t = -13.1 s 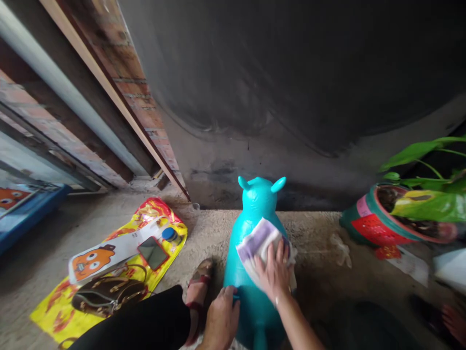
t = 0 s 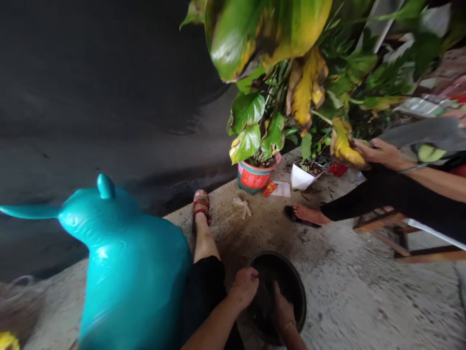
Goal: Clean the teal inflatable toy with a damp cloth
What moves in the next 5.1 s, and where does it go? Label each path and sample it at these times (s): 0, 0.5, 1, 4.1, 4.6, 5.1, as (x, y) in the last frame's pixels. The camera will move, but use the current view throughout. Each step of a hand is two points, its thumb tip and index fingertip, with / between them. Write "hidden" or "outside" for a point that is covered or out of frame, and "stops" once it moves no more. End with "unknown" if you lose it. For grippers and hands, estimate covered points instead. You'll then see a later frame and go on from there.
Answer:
white cloth with purple stripes: hidden (283, 309) (280, 302) (246, 275) (85, 333) (96, 344)
left hand: (255, 279)/(260, 275) (282, 282)/(285, 301) (280, 285)/(279, 287) (229, 284)/(244, 293) outside/(43, 339) outside
right hand: (270, 307)/(268, 287) (293, 311)/(290, 302) (288, 284)/(277, 276) unknown

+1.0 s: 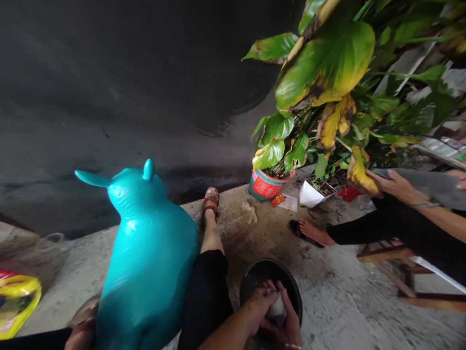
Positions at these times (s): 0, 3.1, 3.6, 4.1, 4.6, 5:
white cloth with purple stripes: (277, 307) (255, 268) (127, 283) (121, 300) (127, 310) (113, 317)
left hand: (280, 290)/(277, 294) (241, 272)/(250, 285) (81, 302)/(93, 280) (90, 320)/(85, 309) (108, 318)/(121, 302) (85, 320)/(90, 337)

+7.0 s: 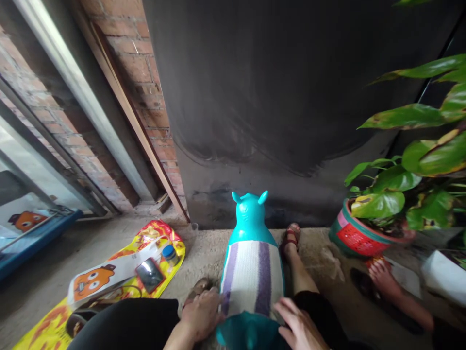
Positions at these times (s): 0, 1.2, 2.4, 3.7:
white cloth with purple stripes: (251, 279) (250, 264) (252, 277) (252, 255)
teal inflatable animal toy: (251, 272) (251, 258) (252, 263) (252, 254)
right hand: (284, 311)/(275, 299) (254, 270)/(257, 256) (252, 292)/(254, 274) (252, 263)/(257, 250)

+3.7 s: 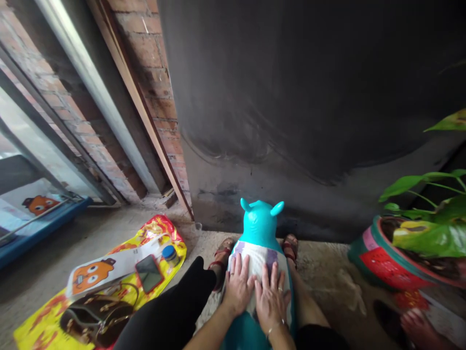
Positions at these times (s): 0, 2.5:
white cloth with purple stripes: (258, 274) (255, 292)
left hand: (251, 280)/(246, 261) (238, 285)/(235, 273)
right hand: (258, 284)/(264, 268) (245, 311)/(244, 290)

